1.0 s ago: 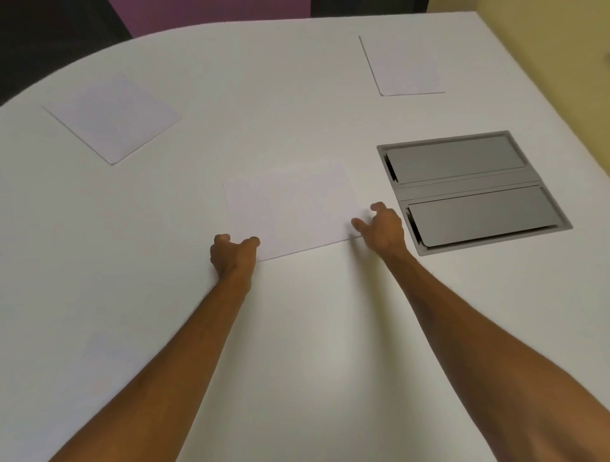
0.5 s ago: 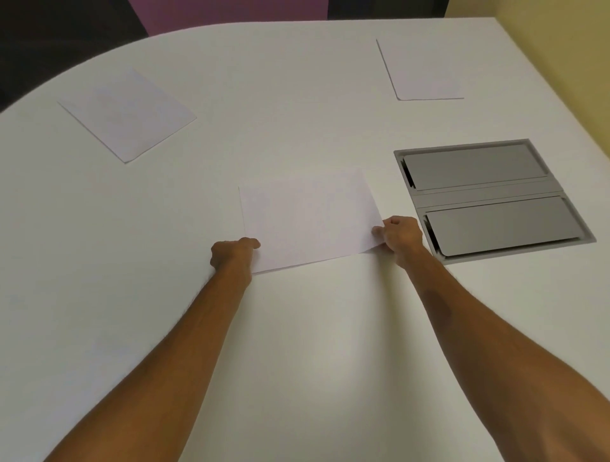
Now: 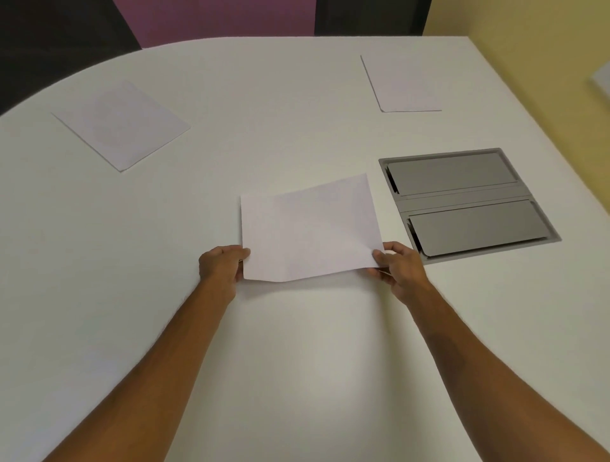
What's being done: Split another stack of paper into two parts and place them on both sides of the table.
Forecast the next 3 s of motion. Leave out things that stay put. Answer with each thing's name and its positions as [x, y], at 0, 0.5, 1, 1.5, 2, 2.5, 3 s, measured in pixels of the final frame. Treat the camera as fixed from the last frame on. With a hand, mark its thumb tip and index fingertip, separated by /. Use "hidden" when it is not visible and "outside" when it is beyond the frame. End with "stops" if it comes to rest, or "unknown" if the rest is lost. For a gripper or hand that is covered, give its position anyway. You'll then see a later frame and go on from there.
white paper sheets: [310, 231] [356, 282] [416, 345] [558, 429] outside outside outside
left hand: [250, 256]/[244, 251] [316, 323]/[317, 313] [368, 387]/[367, 383] outside/[488, 453] outside/[530, 446] outside/[530, 450] outside/[530, 457]
right hand: [373, 255]/[376, 251] [386, 371]/[388, 359] [518, 435]/[519, 428] outside outside outside outside

